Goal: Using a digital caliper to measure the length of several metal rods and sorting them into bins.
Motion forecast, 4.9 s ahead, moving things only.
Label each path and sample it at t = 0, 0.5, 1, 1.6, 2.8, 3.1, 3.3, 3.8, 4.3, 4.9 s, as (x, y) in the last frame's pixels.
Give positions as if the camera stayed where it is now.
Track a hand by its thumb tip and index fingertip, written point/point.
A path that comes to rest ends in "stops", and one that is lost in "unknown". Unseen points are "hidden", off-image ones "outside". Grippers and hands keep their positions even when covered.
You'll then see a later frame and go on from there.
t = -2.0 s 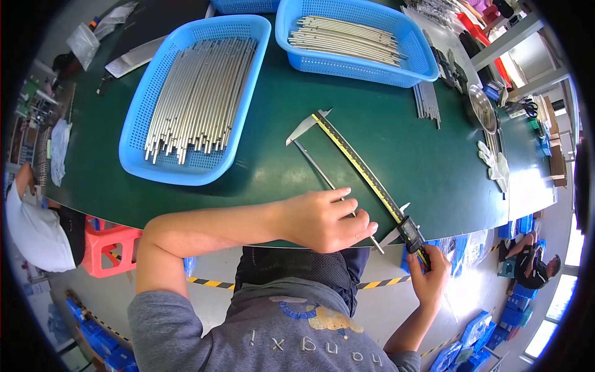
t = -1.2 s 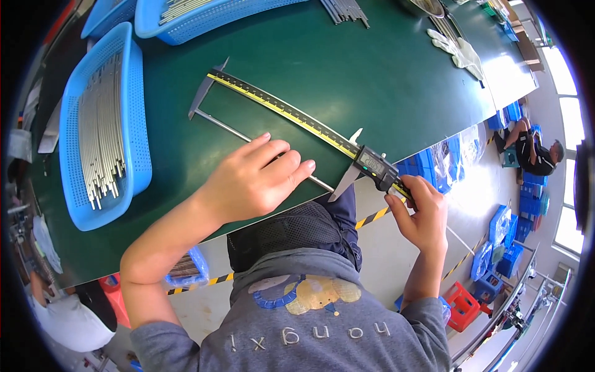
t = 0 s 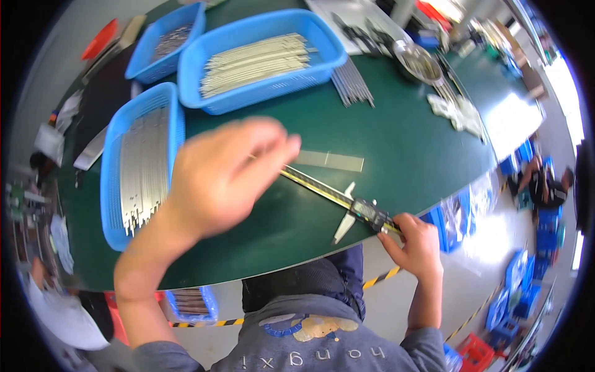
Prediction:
digital caliper: (324, 191) (324, 174) (330, 177) (327, 176) (328, 177) (328, 179) (329, 176) (336, 173) (335, 167) (337, 167)
blue basket of aligned rods: (141, 166) (141, 166) (141, 166) (141, 166) (137, 182) (121, 175) (124, 167) (150, 173) (168, 164) (136, 178)
metal rod: (279, 156) (245, 75) (239, 73) stops
left hand: (282, 158)/(287, 145) (258, 64)/(254, 68) (152, 155)/(145, 151) (167, 107)/(169, 105) (138, 246)/(139, 252) (92, 217)/(100, 230) (93, 205)/(99, 219) (150, 210)/(142, 216) (154, 93)/(143, 102) (124, 92)/(107, 97)
right hand: (380, 236)/(395, 229) (389, 224)/(398, 216) (391, 226)/(401, 219) (394, 227)/(408, 223) (393, 225)/(407, 222) (390, 230)/(405, 225) (391, 230)/(408, 227) (395, 231)/(410, 224) (391, 226)/(407, 223) (392, 226)/(408, 224)

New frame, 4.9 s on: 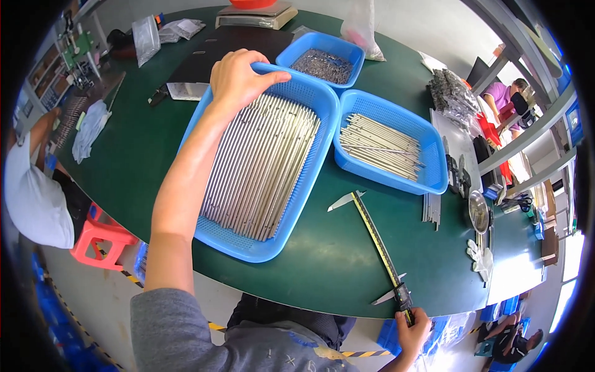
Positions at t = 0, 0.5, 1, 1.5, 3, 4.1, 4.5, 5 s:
digital caliper: (383, 253) (381, 253) (380, 253) (378, 252) (373, 262) (364, 263) stops
metal rod: hidden hidden hidden (267, 163) (345, 257) stops
left hand: (286, 80)/(263, 67) (291, 95)/(270, 86) (282, 133)/(283, 133) (284, 137)/(290, 114) (348, 291)/(360, 291) (341, 284)/(354, 284) (340, 283)/(353, 283) (344, 290)/(354, 288)
right hand: (397, 314)/(407, 318) (396, 314)/(407, 317) (395, 314)/(407, 317) (395, 313)/(406, 316) (386, 328)/(398, 326) (374, 325)/(387, 327) (371, 325)/(387, 325) (377, 331)/(388, 329)

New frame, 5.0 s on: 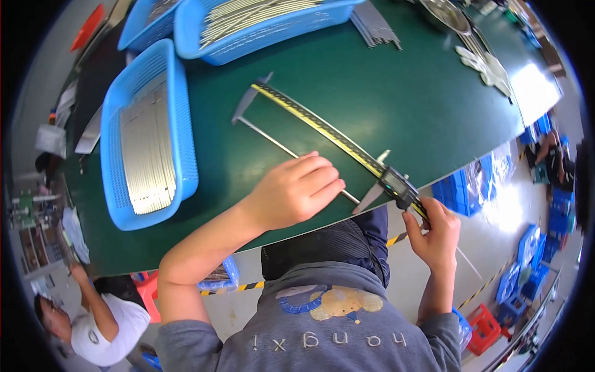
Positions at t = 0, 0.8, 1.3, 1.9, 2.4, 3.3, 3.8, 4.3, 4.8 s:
digital caliper: (341, 141) (342, 143) (333, 150) (336, 132) (331, 130) (328, 132) (343, 127) stops
metal rod: (297, 157) (297, 158) (291, 164) (304, 143) (269, 11) hidden hidden hidden hidden
metal rod: hidden hidden hidden hidden hidden hidden hidden (185, 135) (121, 87)
left hand: (326, 191)/(335, 182) (322, 187)/(333, 180) (313, 186)/(328, 176) (320, 149)/(329, 138) (283, 8)/(280, 9) (420, 226)/(430, 166) (165, 87)/(164, 85) (180, 90)/(172, 85) (139, 74)/(125, 50)
right hand: (405, 216)/(418, 207) (403, 213)/(419, 207) (392, 217)/(412, 207) (405, 194)/(423, 190) (400, 187)/(419, 185) (404, 181)/(421, 180) (412, 190)/(431, 186) stops

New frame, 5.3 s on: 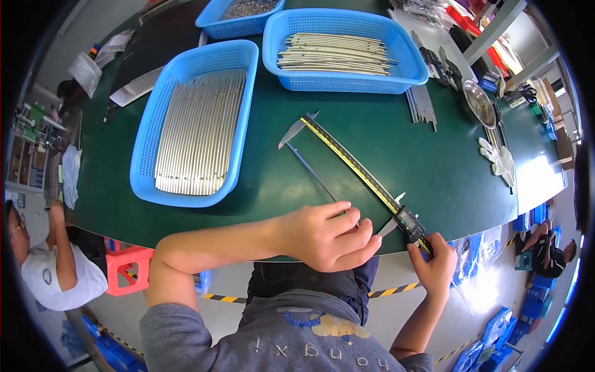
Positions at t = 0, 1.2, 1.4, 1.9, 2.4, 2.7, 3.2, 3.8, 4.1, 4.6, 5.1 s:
digital caliper: (370, 180) (365, 182) (368, 185) (362, 184) (356, 189) (357, 190) (359, 185) (369, 174) (370, 169) (373, 152) (366, 178)
metal rod: (333, 195) (332, 193) (334, 195) (322, 190) (320, 192) (322, 190) (367, 60) hidden hidden hidden hidden
left hand: (362, 246)/(375, 239) (359, 242)/(365, 233) (359, 243)/(367, 235) (345, 235)/(355, 229) (340, 233)/(351, 226) (335, 226)/(349, 217) (392, 72)/(406, 67) (256, 54)/(251, 60) (244, 86)/(240, 84) (297, 65)/(297, 47) (362, 262)/(380, 257)
right hand: (409, 247)/(426, 249) (402, 261)/(415, 258) (402, 264)/(415, 261) (401, 262)/(415, 259) (393, 261)/(408, 262) (392, 259)/(408, 259) (399, 248)/(417, 252) (409, 244)/(422, 246) (410, 239)/(422, 240) (417, 230)/(431, 227) (411, 247)/(423, 241)

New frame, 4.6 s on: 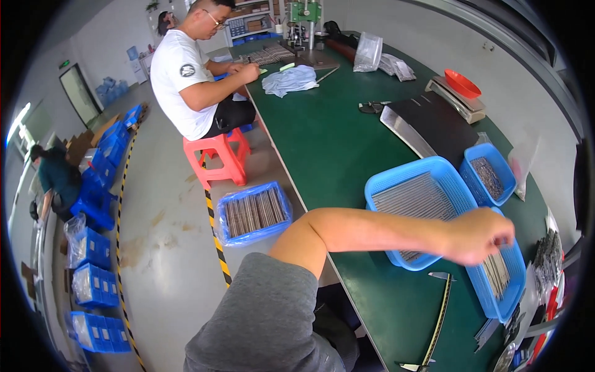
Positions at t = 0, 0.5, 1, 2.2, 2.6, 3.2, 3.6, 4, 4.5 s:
digital caliper: (439, 327) (426, 334) (426, 335) (420, 333) (420, 334) (422, 326) (424, 326) (420, 326) (418, 325)
blue basket of loosely piled rods: (497, 274) (497, 274) (497, 274) (497, 274) (497, 274) (497, 274) (497, 274) (509, 267) (509, 267)
metal rod: hidden (434, 322) (436, 315) (433, 319) (439, 328) (532, 303) (504, 269) (507, 258) (507, 258)
left hand: (493, 256)/(501, 250) (391, 366)/outside (395, 357)/(405, 365) (393, 344)/(401, 347) (403, 327)/(417, 334) (507, 282)/(512, 283) (487, 272)/(485, 269) (502, 316)/(491, 304) (507, 307)/(500, 299)

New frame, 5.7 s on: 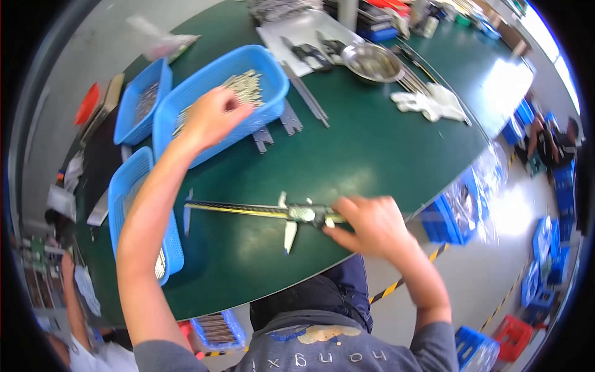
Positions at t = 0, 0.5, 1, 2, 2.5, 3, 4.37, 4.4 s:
digital caliper: (260, 211) (246, 199) (253, 197) (253, 197) (253, 197) (253, 197) (287, 210) (288, 210)
bunch of gray metal rods: (290, 116) (290, 116) (278, 113) (295, 83) (302, 105) stops
left hand: (249, 109)/(230, 115) (240, 131)/(223, 137) (228, 121)/(216, 127) (230, 134)/(217, 138) (228, 132)/(219, 120) (247, 211)/(251, 189) (153, 194)/(151, 192) (155, 194)/(151, 191)
right hand: (328, 229)/(343, 213) (321, 197)/(322, 178) (253, 159)/(255, 127) (289, 93)/(310, 74) (318, 147)/(324, 130) (414, 133)/(322, 122) (379, 251)/(389, 233) (380, 255)/(391, 239)

